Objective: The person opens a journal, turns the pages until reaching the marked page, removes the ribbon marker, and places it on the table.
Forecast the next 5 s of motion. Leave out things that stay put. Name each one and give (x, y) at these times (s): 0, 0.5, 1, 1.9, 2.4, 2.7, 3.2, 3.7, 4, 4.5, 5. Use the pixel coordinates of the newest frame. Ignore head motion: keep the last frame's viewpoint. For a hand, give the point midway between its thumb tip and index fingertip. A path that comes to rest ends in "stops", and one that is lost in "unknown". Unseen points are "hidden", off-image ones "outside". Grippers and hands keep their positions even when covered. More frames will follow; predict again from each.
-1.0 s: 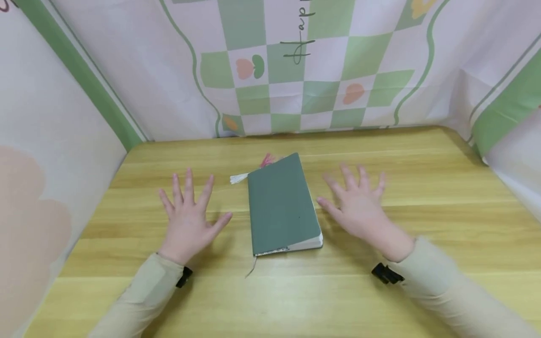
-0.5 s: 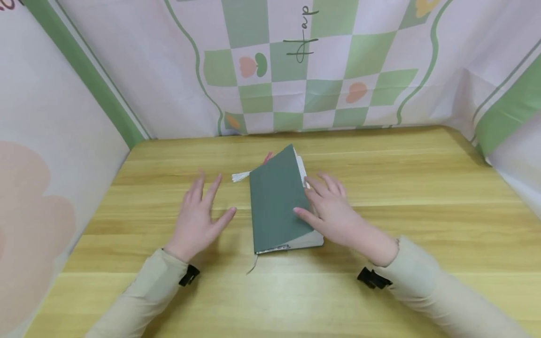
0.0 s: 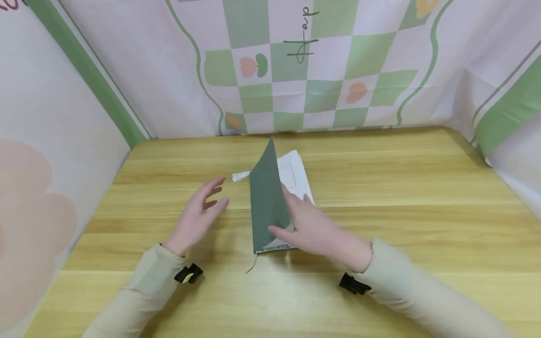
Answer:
green hardcover journal: (277, 201) (265, 201) (252, 205) stops
left hand: (238, 187) (222, 181) (208, 188) (211, 207) stops
right hand: (284, 204) (259, 226) (257, 248) (266, 234) (285, 196) (291, 182) (292, 182) (292, 181) (292, 182) (293, 181) (301, 172)

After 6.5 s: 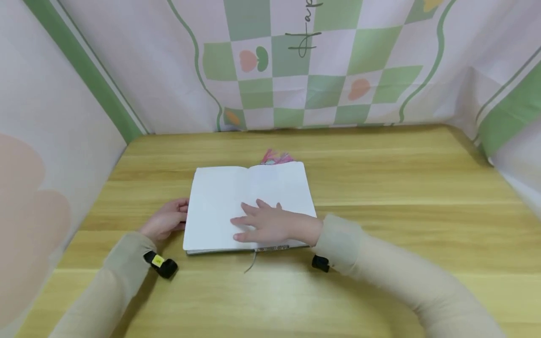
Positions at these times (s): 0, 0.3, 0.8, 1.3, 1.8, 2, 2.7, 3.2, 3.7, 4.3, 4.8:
right hand: (244, 228) (244, 238) (260, 226) (275, 198) (284, 178) (286, 174) (286, 182) (286, 198) (268, 185) (242, 222) (246, 234)

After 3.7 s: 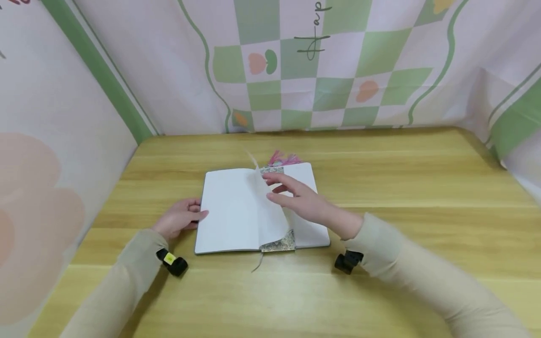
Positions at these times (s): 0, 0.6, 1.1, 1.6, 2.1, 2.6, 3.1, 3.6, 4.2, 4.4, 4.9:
cream bookmark with patterned ends and tassel: (286, 214) (286, 214) (286, 214) (286, 214) (286, 214) (275, 211) (279, 213) (274, 215) (273, 214) (272, 214) (280, 218)
right hand: (276, 186) (250, 222) (254, 234) (265, 195) (289, 178) (290, 181) (289, 178) (288, 183) (287, 183) (286, 179) (292, 177)

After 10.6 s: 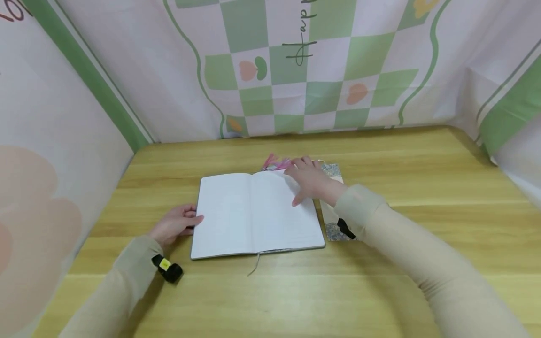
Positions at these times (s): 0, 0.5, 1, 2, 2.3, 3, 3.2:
right hand: (299, 188) (297, 197) (291, 199) (255, 217) (253, 232) (260, 241) (272, 229)

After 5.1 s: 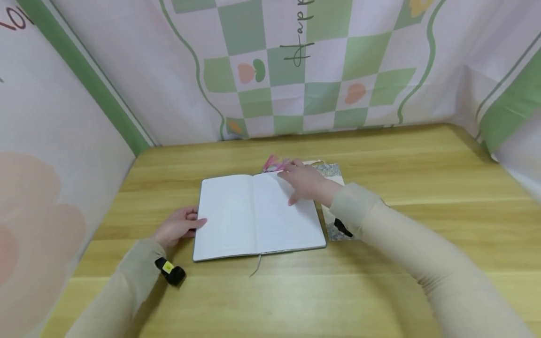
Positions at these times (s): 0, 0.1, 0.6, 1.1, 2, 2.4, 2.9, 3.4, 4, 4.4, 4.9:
right hand: (295, 189) (294, 191) (297, 201) (291, 203) (266, 195) (257, 234) (260, 245) (273, 224) (283, 197) (292, 184) (293, 183)

